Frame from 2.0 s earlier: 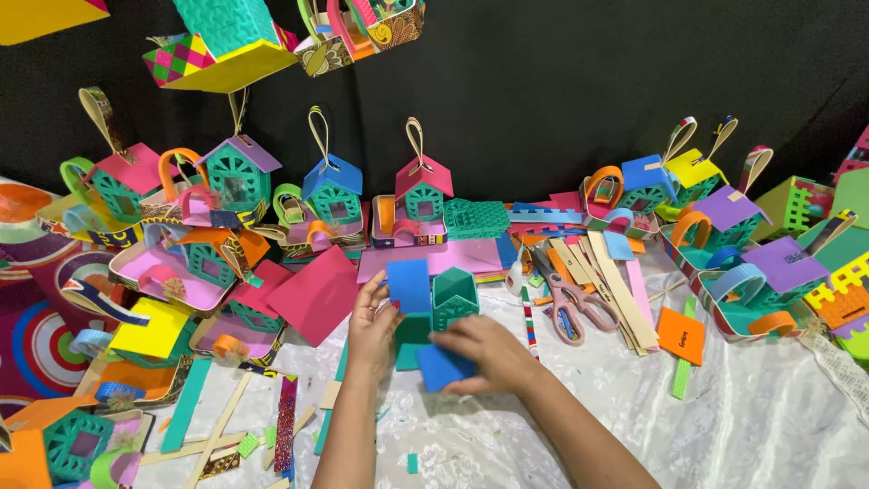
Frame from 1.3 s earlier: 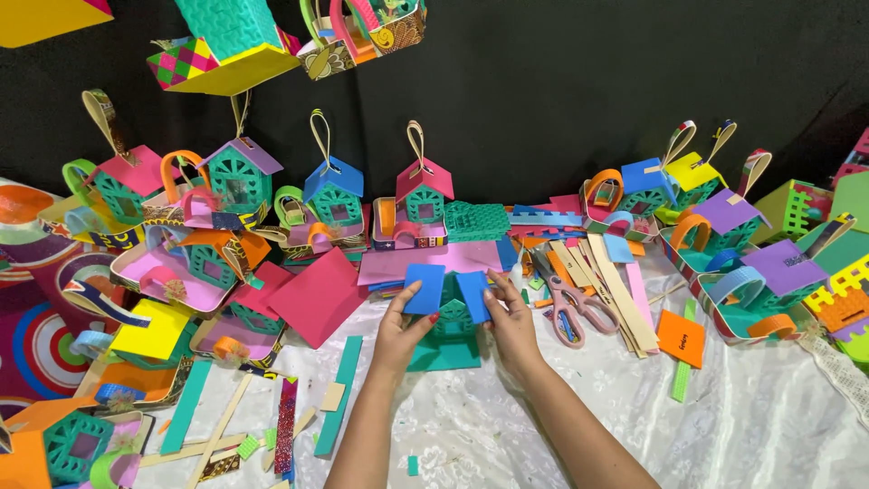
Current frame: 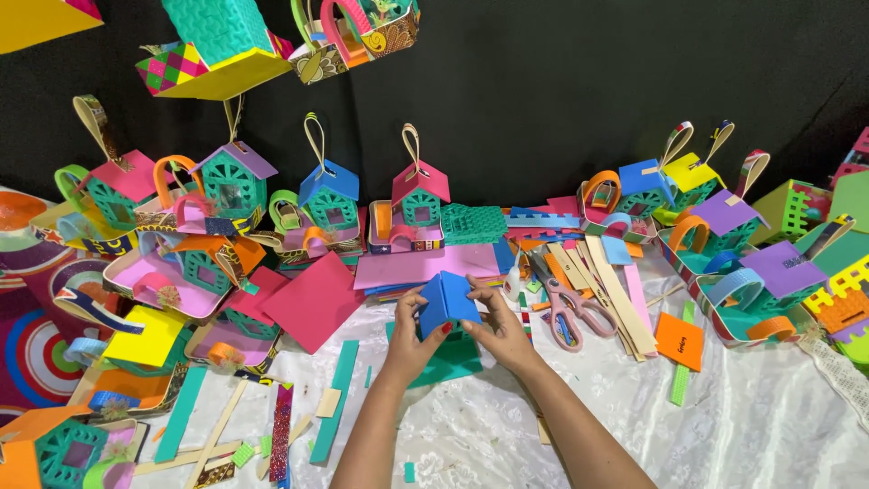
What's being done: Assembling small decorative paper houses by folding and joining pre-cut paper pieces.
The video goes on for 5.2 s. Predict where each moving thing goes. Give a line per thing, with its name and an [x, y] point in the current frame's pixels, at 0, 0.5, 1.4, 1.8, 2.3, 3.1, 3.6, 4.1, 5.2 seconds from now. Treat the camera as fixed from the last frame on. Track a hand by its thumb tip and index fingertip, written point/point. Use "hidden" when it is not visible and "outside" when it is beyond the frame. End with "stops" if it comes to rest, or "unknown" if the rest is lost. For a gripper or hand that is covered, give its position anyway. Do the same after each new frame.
roofless teal house on teal base: [448, 338] [445, 356] [448, 352] stops
left hand: [450, 323]/[426, 304] [450, 349]/[422, 301] [447, 339]/[420, 288] [446, 337]/[422, 289] [445, 335]/[426, 289] [446, 334]/[431, 291] [446, 334]/[446, 295] [440, 332]/[444, 295] [442, 332]/[435, 291]
right hand: [462, 322]/[468, 301] [462, 341]/[465, 297] [460, 333]/[453, 303] [459, 334]/[454, 305] [461, 331]/[454, 305] [457, 330]/[452, 302] [459, 327]/[447, 302] [461, 328]/[451, 305] [455, 333]/[449, 306]

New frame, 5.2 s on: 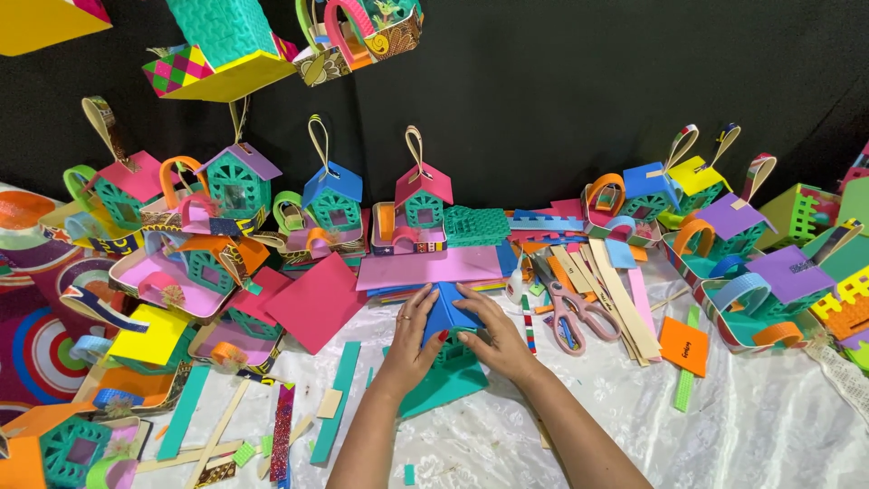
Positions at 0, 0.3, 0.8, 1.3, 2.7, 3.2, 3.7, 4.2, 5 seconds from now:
blue roof panel: [462, 307] [460, 305] [464, 313] [463, 312] [474, 316] [475, 318] [466, 323] stops
right hand: [458, 334]/[451, 307] [463, 323]/[453, 306] [460, 335]/[454, 305] [460, 334]/[453, 304] [482, 307]/[476, 289] [467, 340]/[467, 292] [457, 353]/[456, 298] [463, 349]/[458, 299] [467, 348]/[457, 302]

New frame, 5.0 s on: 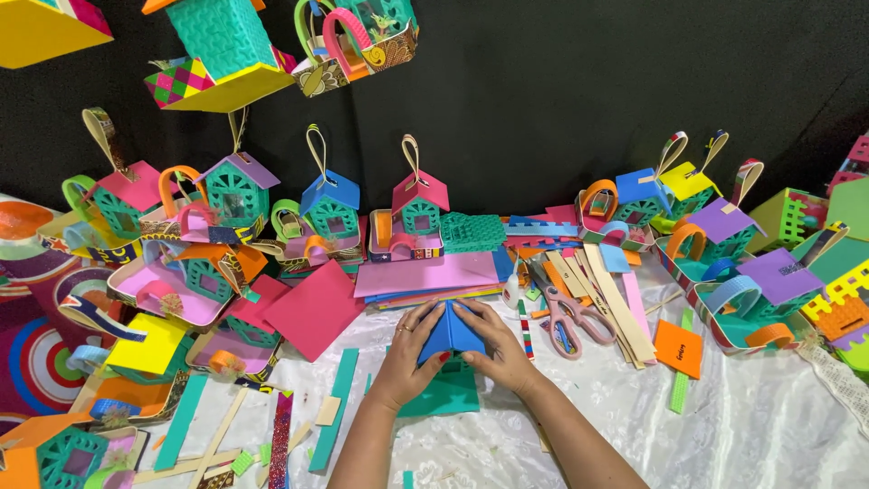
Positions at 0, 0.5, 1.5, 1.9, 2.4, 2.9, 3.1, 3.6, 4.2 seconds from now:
blue roof panel: [466, 331] [465, 330] [465, 328] [463, 326] [467, 322] [489, 303] [460, 319] stops
right hand: [464, 353]/[454, 307] [457, 354]/[452, 310] [457, 354]/[452, 312] [464, 350]/[452, 310] [460, 340]/[461, 298] [502, 307]/[504, 299] [467, 326]/[475, 314] [467, 344]/[468, 320] [466, 356]/[464, 322]

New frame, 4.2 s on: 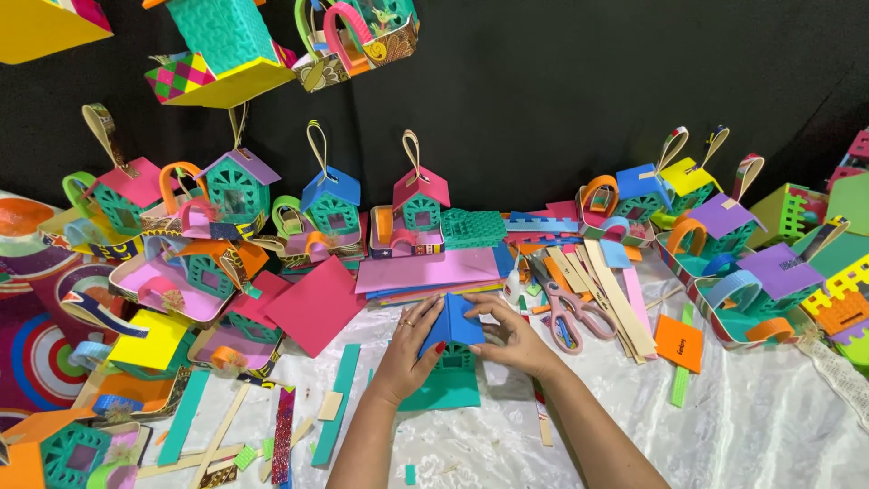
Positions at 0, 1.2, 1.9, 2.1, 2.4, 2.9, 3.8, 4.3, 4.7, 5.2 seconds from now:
blue roof panel: [437, 327] [437, 326] [442, 329] [442, 326] [442, 326] [443, 326] [444, 325] [446, 326] [394, 310] [382, 328]
blue roof panel: [464, 319] [466, 322] [466, 314] [465, 316] [465, 316] [466, 317] [465, 313] [463, 314] [497, 296] [496, 344]
left hand: [442, 344]/[445, 299] [442, 349]/[440, 292] [456, 346]/[438, 292] [453, 341]/[436, 292] [454, 344]/[434, 294] [455, 342]/[437, 295] [454, 344]/[433, 294] [454, 342]/[444, 299] [389, 317]/[386, 292] [402, 317]/[377, 295]
right hand: [467, 352]/[465, 318] [465, 361]/[461, 321] [467, 339]/[457, 313] [468, 337]/[457, 315] [468, 336]/[458, 315] [467, 338]/[455, 310] [470, 334]/[454, 306] [467, 335]/[451, 308] [522, 291]/[508, 286] [510, 305]/[511, 297]

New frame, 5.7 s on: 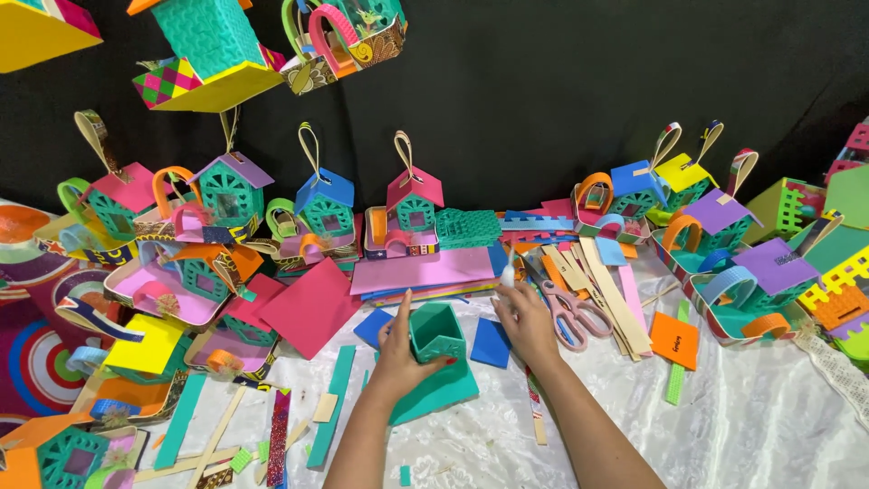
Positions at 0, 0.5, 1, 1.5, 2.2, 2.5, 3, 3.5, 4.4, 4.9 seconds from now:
small white glue bottle: [508, 276] [496, 289] [516, 284] [506, 282] [497, 285] [496, 285] [500, 285] [504, 283] [528, 280] [519, 286]
left hand: [446, 360]/[405, 292] [444, 357]/[424, 308] stops
right hand: [496, 304]/[495, 288] [497, 300]/[497, 278] [527, 279]/[528, 263] [518, 282]/[529, 250] [510, 286]/[514, 255] [509, 288]/[513, 258] [511, 285]/[515, 256] [514, 285]/[519, 254] [542, 275]/[549, 256] [539, 278]/[547, 261]

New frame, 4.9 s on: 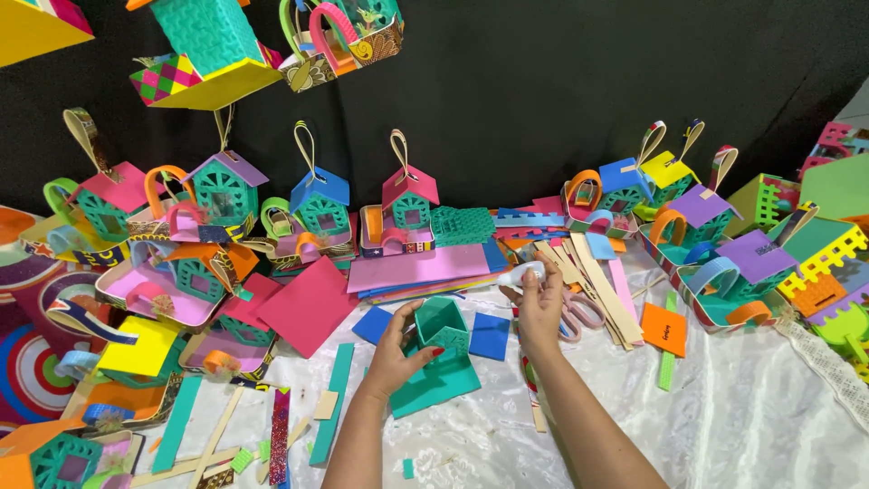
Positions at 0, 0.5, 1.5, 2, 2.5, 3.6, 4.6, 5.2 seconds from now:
right hand: [533, 271]/[541, 254] [518, 279]/[528, 255] [514, 281]/[520, 259] [519, 282]/[524, 259] [516, 283]/[522, 261] [534, 276]/[537, 254] stops

